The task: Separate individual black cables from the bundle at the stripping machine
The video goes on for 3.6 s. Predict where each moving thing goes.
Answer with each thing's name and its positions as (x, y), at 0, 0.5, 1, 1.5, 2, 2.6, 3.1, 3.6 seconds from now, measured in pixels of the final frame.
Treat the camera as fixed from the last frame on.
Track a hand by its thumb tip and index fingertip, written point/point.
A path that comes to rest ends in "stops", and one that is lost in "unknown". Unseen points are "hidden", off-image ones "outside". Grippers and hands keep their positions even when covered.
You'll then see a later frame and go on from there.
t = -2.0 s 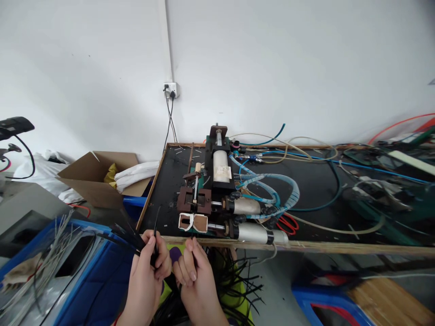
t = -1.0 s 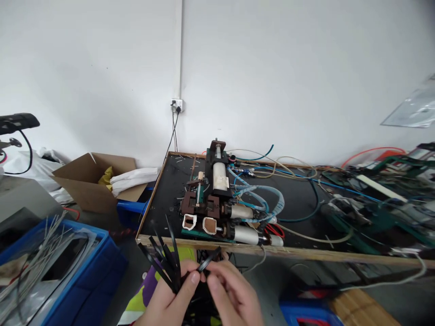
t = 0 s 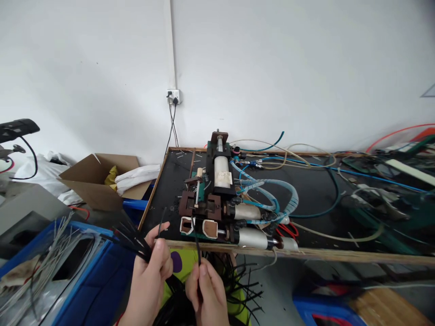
bundle of black cables: (139, 246) (137, 246) (133, 248) (133, 254) (157, 270) (157, 254) (151, 240) (149, 241)
black cable: (198, 254) (195, 245) (196, 246) (203, 257) hidden hidden hidden hidden
black cable: hidden hidden hidden hidden (196, 265) (189, 267) (183, 261) (181, 261)
left hand: (162, 234)/(166, 225) (156, 233)/(164, 236) (155, 234)/(157, 236) (157, 240)/(159, 244) (181, 268)/(185, 267) (188, 253)/(189, 261) (177, 235)/(174, 252) (175, 233)/(170, 250)
right hand: (201, 261)/(191, 281) (191, 250)/(192, 267) (195, 248)/(195, 268) (207, 264)/(196, 282) unknown

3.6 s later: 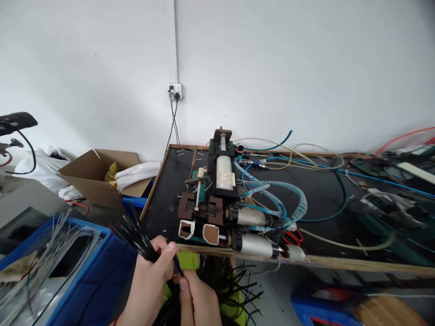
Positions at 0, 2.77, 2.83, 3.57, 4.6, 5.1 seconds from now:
bundle of black cables: (144, 246) (150, 268) (148, 267) (142, 242) (139, 268) (150, 290)
black cable: hidden (181, 276) (180, 278) (195, 247) (193, 245) hidden
left hand: (172, 239)/(167, 256) (176, 266)/(182, 258) (177, 264)/(181, 258) (154, 243)/(160, 232) (159, 259)/(159, 270) (179, 289)/(178, 301)
right hand: (183, 276)/(173, 283) (184, 284)/(177, 284) (180, 288)/(171, 290) (196, 250)/(191, 262) (195, 258)/(183, 272) (221, 298)/(219, 315)

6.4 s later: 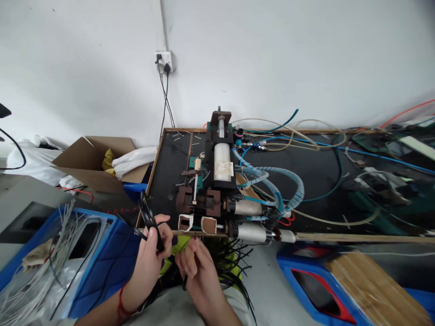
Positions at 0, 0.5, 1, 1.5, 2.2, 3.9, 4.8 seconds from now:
bundle of black cables: (151, 226) (148, 236) (144, 253) (160, 273) hidden (151, 270) (147, 242)
black cable: (194, 237) (192, 238) (199, 254) hidden hidden hidden hidden
black cable: hidden hidden (168, 231) (197, 257) (195, 245) hidden hidden
black cable: hidden hidden hidden hidden hidden (184, 253) (195, 238)
left hand: (154, 225)/(166, 219) (158, 228)/(159, 233) (159, 242)/(158, 246) (183, 272)/(192, 264) unknown
right hand: (194, 237)/(193, 256) (193, 237)/(188, 252) (206, 265)/(201, 278) (190, 264)/(182, 262) (194, 252)/(187, 268) (247, 276)/(241, 263) (196, 242)/(190, 262)

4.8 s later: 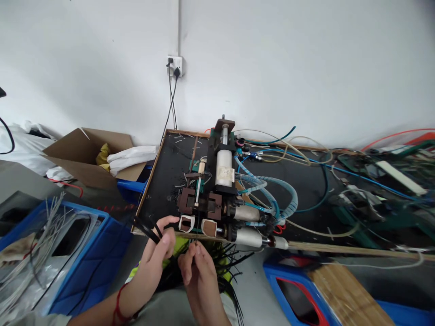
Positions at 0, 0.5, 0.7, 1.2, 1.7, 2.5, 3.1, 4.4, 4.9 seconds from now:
bundle of black cables: (149, 241) (148, 228) (148, 229) (155, 248) (163, 264) (148, 236) (143, 229) hidden hidden
black cable: (196, 239) (192, 236) (192, 236) (209, 294) hidden hidden hidden hidden hidden
black cable: hidden hidden hidden hidden (207, 255) (194, 239) (192, 238) hidden hidden
black cable: hidden hidden hidden hidden hidden hidden hidden (207, 252) (196, 240)
black cable: hidden hidden hidden hidden hidden hidden hidden (162, 244) (157, 235)
right hand: (197, 244)/(190, 263) (193, 235)/(189, 250) (194, 234)/(187, 247) (227, 274)/(226, 287) (203, 255)/(192, 264) (195, 240)/(191, 259) (190, 239)/(190, 254) (208, 260)/(197, 268) (199, 246)/(190, 262)

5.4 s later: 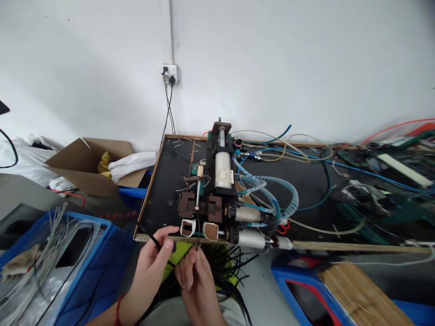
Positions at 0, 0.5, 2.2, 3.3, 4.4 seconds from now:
black cable: (197, 243) (193, 251) hidden hidden hidden
black cable: (156, 243) (163, 239) (182, 244) (187, 246) (200, 244)
left hand: (173, 238)/(177, 230) (182, 237)/(185, 223) (185, 250)/(188, 240) (192, 248)/(194, 238) (164, 233)/(172, 224)
right hand: (196, 250)/(190, 265) (197, 258)/(189, 276) (265, 283)/(269, 278) (191, 270)/(184, 296) (202, 252)/(196, 262)

